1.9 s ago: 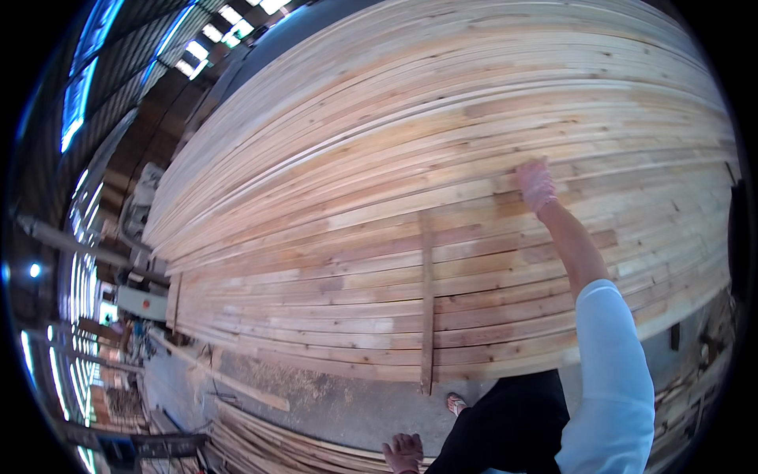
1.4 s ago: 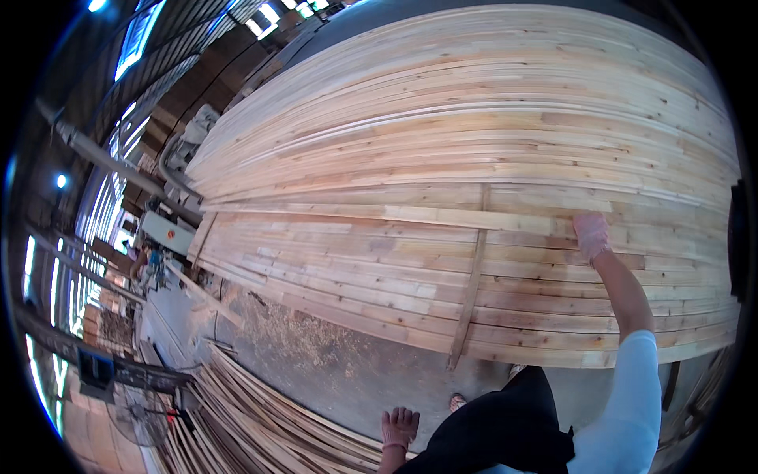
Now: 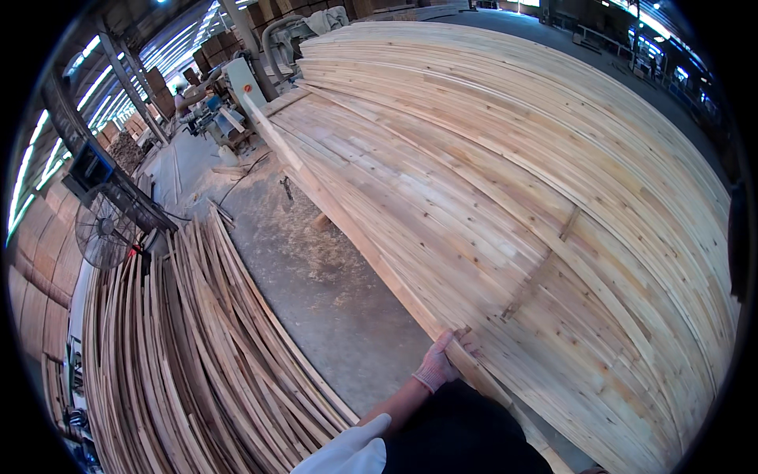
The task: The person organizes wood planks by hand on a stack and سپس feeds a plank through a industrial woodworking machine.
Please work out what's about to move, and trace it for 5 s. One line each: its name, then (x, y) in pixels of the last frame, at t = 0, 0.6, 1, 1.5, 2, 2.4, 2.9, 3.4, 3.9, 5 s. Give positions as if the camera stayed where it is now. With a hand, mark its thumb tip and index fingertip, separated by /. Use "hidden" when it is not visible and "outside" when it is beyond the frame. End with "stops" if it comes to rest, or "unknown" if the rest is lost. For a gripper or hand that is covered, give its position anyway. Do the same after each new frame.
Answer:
long thin wood plank: (397, 288) (432, 329) (472, 362) (451, 339) (388, 250) (371, 229) (396, 243) (429, 250) (398, 201) (259, 110)
long thin wood plank: (533, 225) (533, 225) (533, 225) (533, 225) (533, 225) (533, 225) (533, 225) (533, 225) (533, 225) (402, 241)
left hand: (451, 331)/(460, 335) (461, 368)/(471, 370) (480, 387)/(487, 388) (466, 352)/(480, 358) (394, 252)/(403, 258) (363, 246)/(375, 246) (429, 339)/(439, 343) (384, 286)/(393, 295) (408, 295)/(409, 307) (433, 289)/(457, 292)
right hand: outside/(577, 471) (540, 451)/(545, 449) (511, 416)/(516, 402) (610, 471)/(615, 473) (588, 427)/(589, 431) (497, 359)/(505, 373) (440, 333)/(449, 327) (492, 383)/(494, 392) (571, 330)/(576, 329) (532, 467)/(535, 464)

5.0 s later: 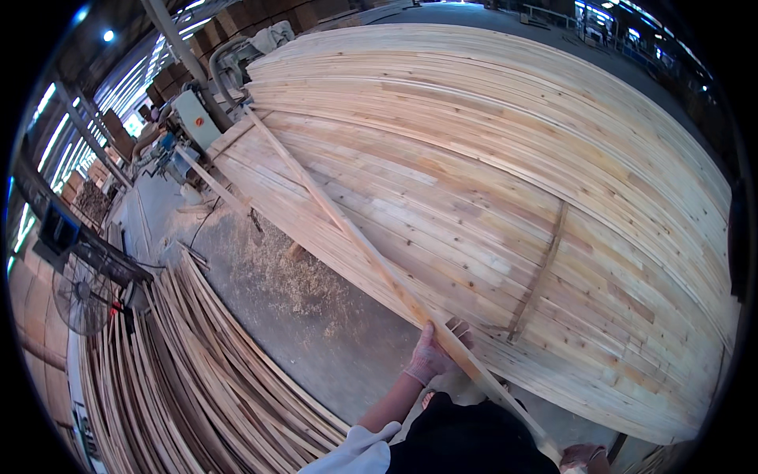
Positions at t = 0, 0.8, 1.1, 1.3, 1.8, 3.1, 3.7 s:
long thin wood plank: (385, 273) (386, 318) (390, 331) (396, 338) (399, 348) (415, 333) (418, 331)
left hand: (430, 323)/(455, 321) (441, 351)/(449, 352) (454, 363)/(460, 363) (455, 367)/(463, 368) (453, 389)/(461, 389) (433, 326)/(444, 330) (385, 312)/(401, 314)
right hand: (560, 462)/(562, 458) (582, 461)/(589, 453) (595, 458)/(602, 449) (597, 459)/(604, 451) (553, 441)/(557, 438) (653, 425)/(655, 428) (546, 383)/(547, 394)

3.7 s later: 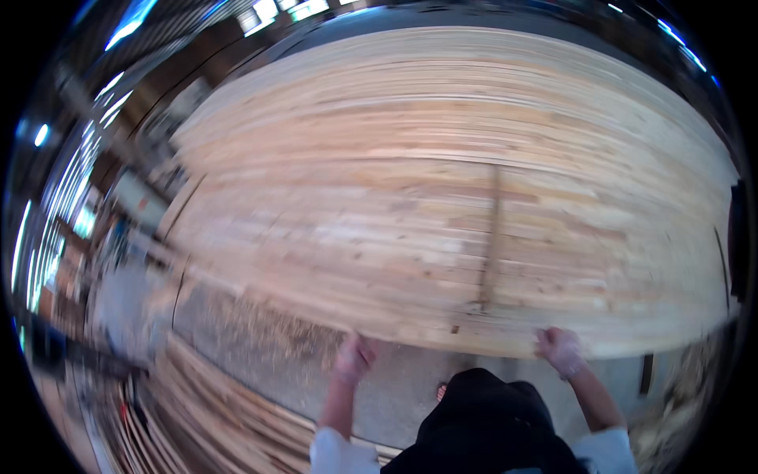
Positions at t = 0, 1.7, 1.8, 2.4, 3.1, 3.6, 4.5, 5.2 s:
long thin wood plank: (397, 334) (156, 245) (156, 245) (156, 245) (156, 245) (156, 245) hidden hidden
long thin wood plank: hidden (500, 162) (495, 161) (460, 182) (359, 282) (352, 321) (410, 355) (439, 355)
long thin wood plank: hidden (500, 157) (496, 157) (460, 183) (475, 199) stops
left hand: (356, 327)/(373, 324) (390, 362)/(405, 363) (394, 369)/(408, 367) (423, 354)/(430, 365) (438, 316)/(451, 314) (422, 340)/(432, 340) (490, 377)/(497, 374) (460, 356)/(468, 352)
right hand: (536, 335)/(543, 345) (546, 174)/(547, 167) (546, 173)/(546, 166) (547, 198)/(546, 192) (534, 364)/(536, 355) (603, 410)/(613, 395) (539, 380)/(541, 366) (656, 341)/(659, 341)

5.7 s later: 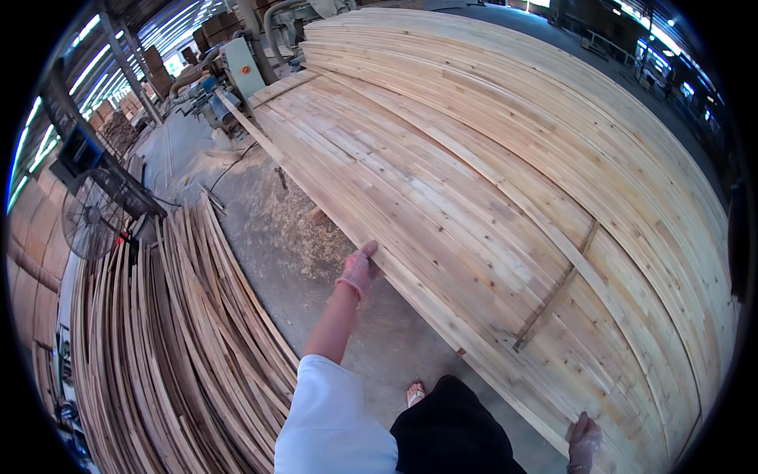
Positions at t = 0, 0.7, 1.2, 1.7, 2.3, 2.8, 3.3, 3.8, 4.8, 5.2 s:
long thin wood plank: (397, 278) (395, 279) (384, 275) (347, 233) (281, 150) (281, 150) (281, 150) (281, 150) hidden hidden
long thin wood plank: (557, 237) (557, 237) (557, 237) (557, 237) (555, 273) (512, 271) (422, 272) (405, 280) (414, 347) (417, 360)
left hand: (374, 242)/(379, 246) (450, 370)/(459, 365) (383, 293)/(391, 298) (436, 330)/(445, 335) (386, 332)/(408, 338) (412, 338)/(434, 343) (455, 323)/(474, 329) (454, 337)/(464, 341) (465, 402)/(468, 402) (470, 397)/(487, 399)
right hand: (580, 416)/(578, 426) (450, 357)/(464, 343) (507, 415)/(517, 416) (505, 359)/(517, 354) (632, 352)/(633, 351) (604, 395)/(606, 395) outside/(517, 471) outside (517, 452)/(519, 447) (525, 437)/(524, 427)

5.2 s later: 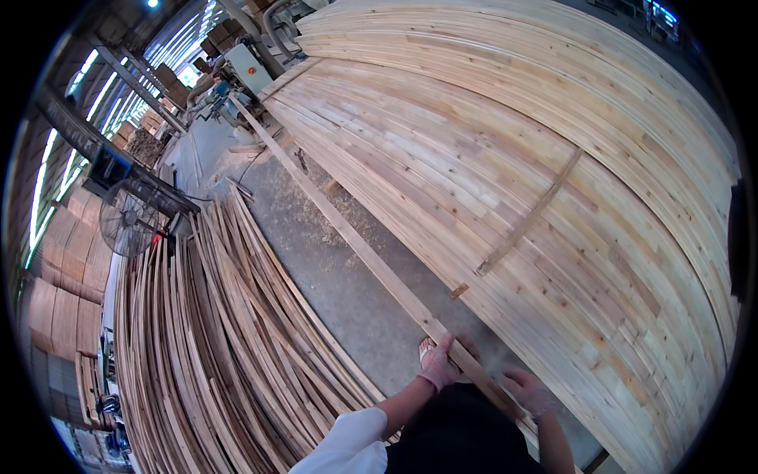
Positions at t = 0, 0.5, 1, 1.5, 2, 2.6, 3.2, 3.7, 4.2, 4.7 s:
long thin wood plank: (409, 302) (409, 281) (340, 208) (341, 203) (348, 205) (362, 177) (383, 13) stops
long thin wood plank: hidden hidden hidden hidden hidden hidden (630, 115) (607, 109) (550, 187) (471, 190)
long thin wood plank: hidden hidden hidden hidden hidden hidden hidden (601, 114) (549, 194) (511, 200)
left hand: (449, 334)/(468, 338) (447, 296)/(463, 307) (350, 189)/(360, 195) (378, 266)/(401, 268) (359, 233)/(371, 236) (405, 278)/(419, 288) (382, 291)/(388, 284) (391, 326)/(395, 319) (401, 306)/(399, 314) (446, 255)/(467, 266)
right hand: (507, 384)/(511, 375) (612, 456)/(613, 460) (565, 383)/(565, 399) (432, 278)/(443, 290) (486, 331)/(495, 340) (429, 286)/(442, 276) (635, 204)/(649, 194) (654, 168)/(664, 163) (612, 266)/(629, 252) (585, 312)/(602, 295)

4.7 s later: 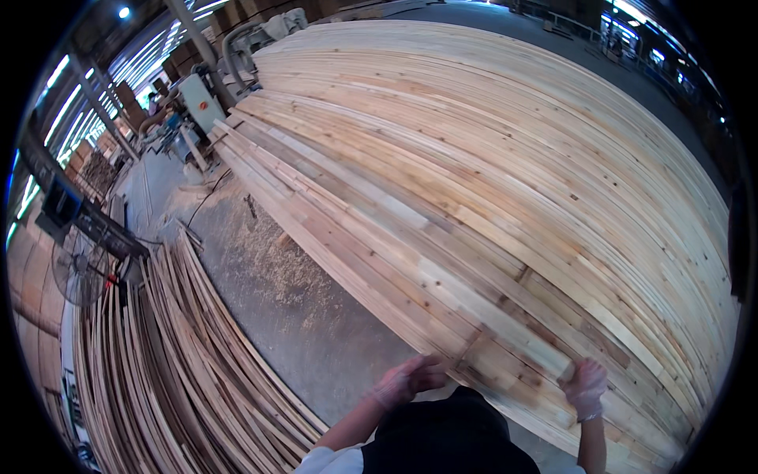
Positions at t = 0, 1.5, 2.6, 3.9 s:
long thin wood plank: (444, 284) (370, 373) (334, 326) (387, 367)
left hand: (420, 355)/(441, 359) (414, 399)/(424, 399) (280, 263)/(294, 263) (398, 383)/(409, 385)
right hand: (558, 384)/(575, 367) (502, 472)/(513, 461) (547, 437)/(543, 449) (447, 400)/(456, 391)

